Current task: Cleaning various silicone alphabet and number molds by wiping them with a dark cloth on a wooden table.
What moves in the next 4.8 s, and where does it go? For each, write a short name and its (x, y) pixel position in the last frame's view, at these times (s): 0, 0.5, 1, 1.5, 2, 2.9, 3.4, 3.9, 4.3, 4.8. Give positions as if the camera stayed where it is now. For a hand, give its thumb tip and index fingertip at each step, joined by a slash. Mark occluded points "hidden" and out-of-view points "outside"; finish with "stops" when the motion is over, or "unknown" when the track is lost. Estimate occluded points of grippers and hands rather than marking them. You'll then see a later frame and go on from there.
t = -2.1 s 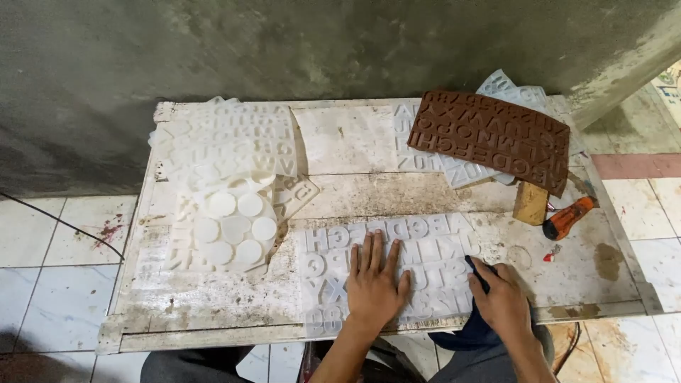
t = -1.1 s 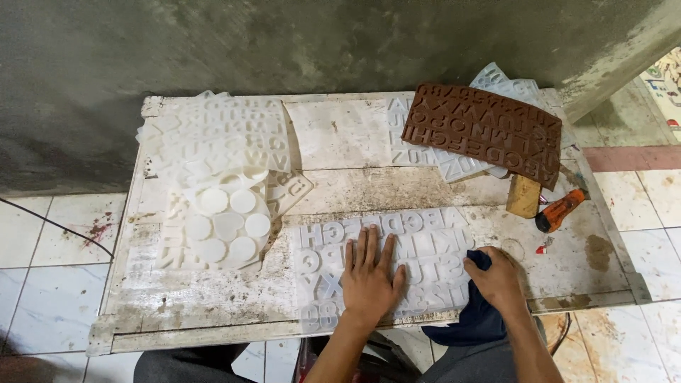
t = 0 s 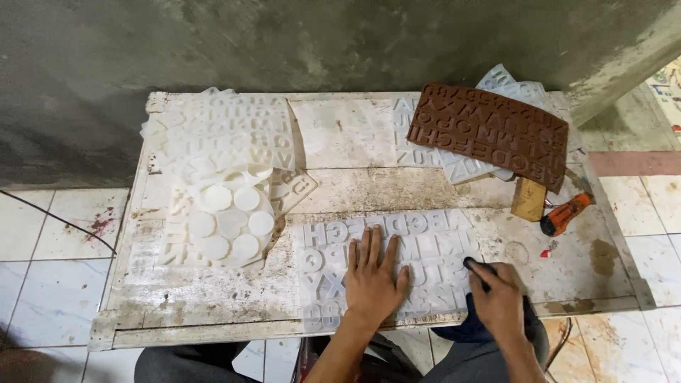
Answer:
dark navy cloth: (473, 321) (459, 337) (459, 336) (464, 334) (457, 329) (434, 317) (427, 325) (414, 328) (425, 318) (407, 329)
left hand: (407, 267)/(394, 234) (409, 266)/(396, 234) (408, 267)/(395, 234) (407, 266)/(395, 234) (408, 265)/(394, 232) (386, 268)/(387, 240) (370, 299)/(354, 252) (370, 301)/(355, 253) (367, 300)/(353, 253) (336, 317)/(325, 267)
right hand: (472, 276)/(470, 261) (464, 291)/(458, 277) (455, 298)/(445, 281) (459, 295)/(454, 278) (461, 282)/(447, 283) (436, 281)/(430, 263) (413, 288)/(411, 269) (403, 288)/(400, 269) (382, 290)/(375, 270) (391, 301)/(383, 283)

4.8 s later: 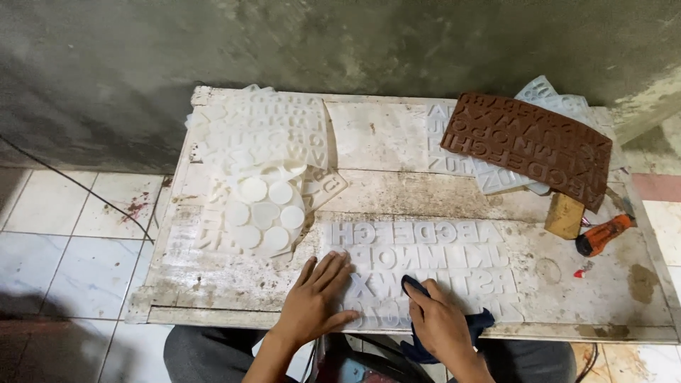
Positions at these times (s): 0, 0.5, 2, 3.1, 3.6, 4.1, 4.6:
dark navy cloth: (428, 335) (403, 336) (406, 337) (390, 338) (415, 328) (419, 325) (432, 322)
left hand: (359, 314)/(352, 265) (357, 315)/(346, 263) (342, 319)/(330, 280) (342, 301)/(336, 271) (345, 300)/(338, 271) (354, 299)/(336, 271) (373, 301)/(353, 256)
right hand: (413, 305)/(406, 287) (390, 292)/(389, 274) (395, 271)/(391, 261) (363, 303)/(364, 279) (362, 319)/(355, 297) (369, 309)/(361, 286) (379, 305)/(375, 278)

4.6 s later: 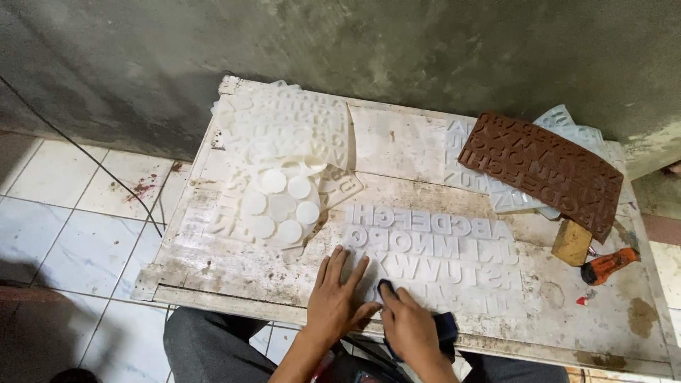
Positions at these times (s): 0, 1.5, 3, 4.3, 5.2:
dark navy cloth: (436, 332) (421, 333) (427, 324) (433, 350) (442, 357)
left hand: (381, 304)/(366, 257) (402, 298)/(377, 250) (400, 297)/(376, 251) (418, 296)/(409, 254) (440, 320)/(417, 261)
right hand: (384, 310)/(382, 283) (419, 271)/(412, 276) (389, 255)/(390, 243) (436, 319)/(437, 294) (429, 311)/(441, 283)

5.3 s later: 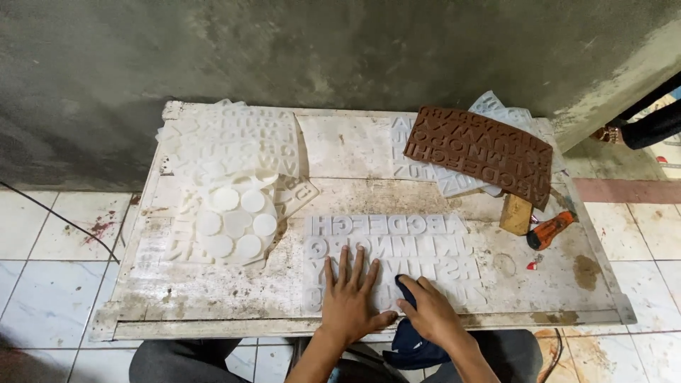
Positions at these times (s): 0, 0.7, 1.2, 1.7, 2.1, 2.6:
dark navy cloth: (411, 340) (402, 331) (427, 322) (428, 330) (422, 321) (436, 337)
right hand: (398, 300)/(400, 276) (388, 276)/(381, 258) (431, 252)/(431, 239) (420, 273)/(413, 258) (400, 264)/(395, 249) (452, 300)/(457, 292)

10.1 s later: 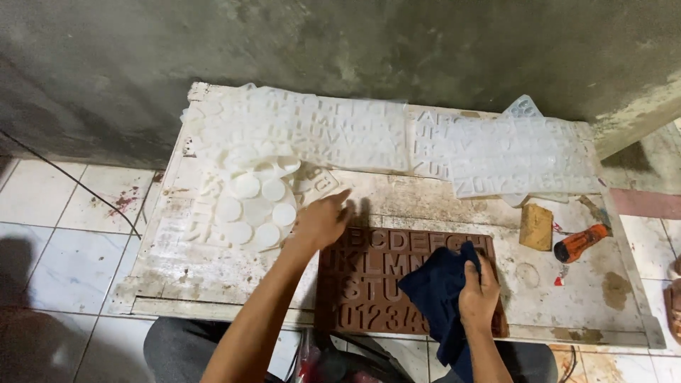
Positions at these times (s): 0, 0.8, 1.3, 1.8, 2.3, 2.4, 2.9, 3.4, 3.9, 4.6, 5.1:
dark navy cloth: (442, 296) (374, 303) (398, 290) (405, 298) stops
left hand: (353, 205)/(351, 189) (321, 245)/(317, 236) (320, 235)/(322, 218) (318, 234)/(314, 218) (315, 234)/(313, 219) (316, 234)/(312, 218) (318, 236)/(320, 226) (314, 233)/(312, 222) (324, 244)/(325, 228) (319, 239)/(323, 229) (318, 239)/(320, 228)
right hand: (470, 262)/(469, 252) (338, 245)/(334, 231) (334, 257)/(328, 242) (343, 260)/(336, 247) (337, 260)/(336, 245) (342, 259)/(337, 245) (339, 259)/(334, 242) (346, 259)/(340, 251) (337, 263)/(333, 246) (337, 261)/(333, 239) (353, 258)/(346, 256)

